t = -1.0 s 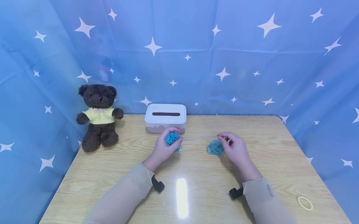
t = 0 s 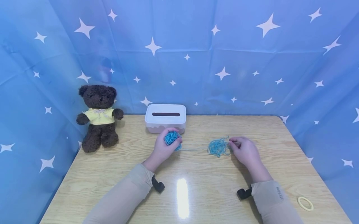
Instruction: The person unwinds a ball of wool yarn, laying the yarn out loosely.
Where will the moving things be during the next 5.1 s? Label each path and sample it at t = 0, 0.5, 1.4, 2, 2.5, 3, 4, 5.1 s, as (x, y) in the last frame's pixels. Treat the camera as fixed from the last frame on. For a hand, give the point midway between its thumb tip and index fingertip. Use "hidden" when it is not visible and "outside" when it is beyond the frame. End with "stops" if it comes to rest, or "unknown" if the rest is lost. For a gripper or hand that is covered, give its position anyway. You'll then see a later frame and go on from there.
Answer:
right hand: (234, 141) (196, 146) (191, 150) (225, 137) (236, 139) (201, 145) (209, 142) (230, 139)

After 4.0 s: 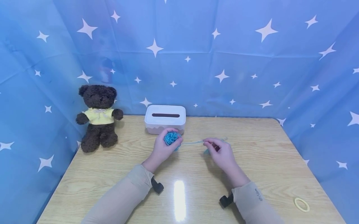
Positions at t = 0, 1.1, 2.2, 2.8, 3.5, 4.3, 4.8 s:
right hand: (208, 143) (229, 141) (201, 143) (228, 137) (232, 138) (188, 152) (198, 148)

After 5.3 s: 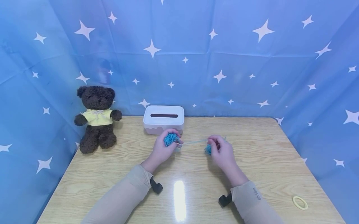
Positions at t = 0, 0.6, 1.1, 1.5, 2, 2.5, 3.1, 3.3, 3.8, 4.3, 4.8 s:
right hand: (214, 140) (235, 139) (233, 143) (208, 143) (189, 147) (192, 147) (213, 138) (223, 136) (234, 137) (228, 141) (193, 145)

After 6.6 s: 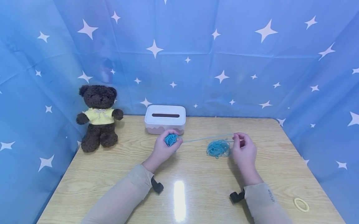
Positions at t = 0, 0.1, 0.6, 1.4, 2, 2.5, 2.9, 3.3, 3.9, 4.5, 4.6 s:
right hand: (240, 136) (242, 136) (233, 142) (188, 148) (204, 140) (223, 135) (237, 137) (240, 139) (205, 142) (190, 146) (191, 146)

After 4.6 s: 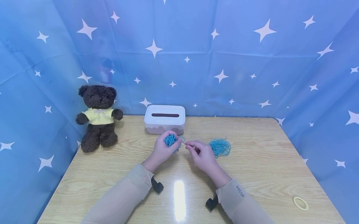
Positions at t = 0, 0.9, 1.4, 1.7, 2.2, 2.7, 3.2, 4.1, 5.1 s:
loose pile of turquoise yarn: (219, 147) (219, 147) (219, 147) (219, 147) (214, 146) (210, 139) (195, 142) stops
left hand: (184, 140) (181, 138) (178, 135) stops
right hand: (191, 146) (228, 135) (239, 138) (237, 139) (222, 147) (213, 142) (184, 143) (184, 146) (223, 141)

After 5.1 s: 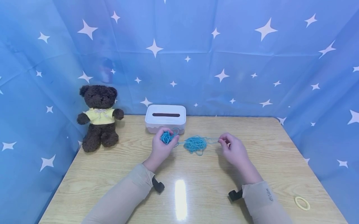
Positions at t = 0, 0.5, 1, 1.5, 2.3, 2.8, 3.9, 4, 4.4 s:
right hand: (224, 141) (227, 150) (202, 146) (192, 149) (219, 137) (234, 138) (186, 151) (183, 152) (193, 150)

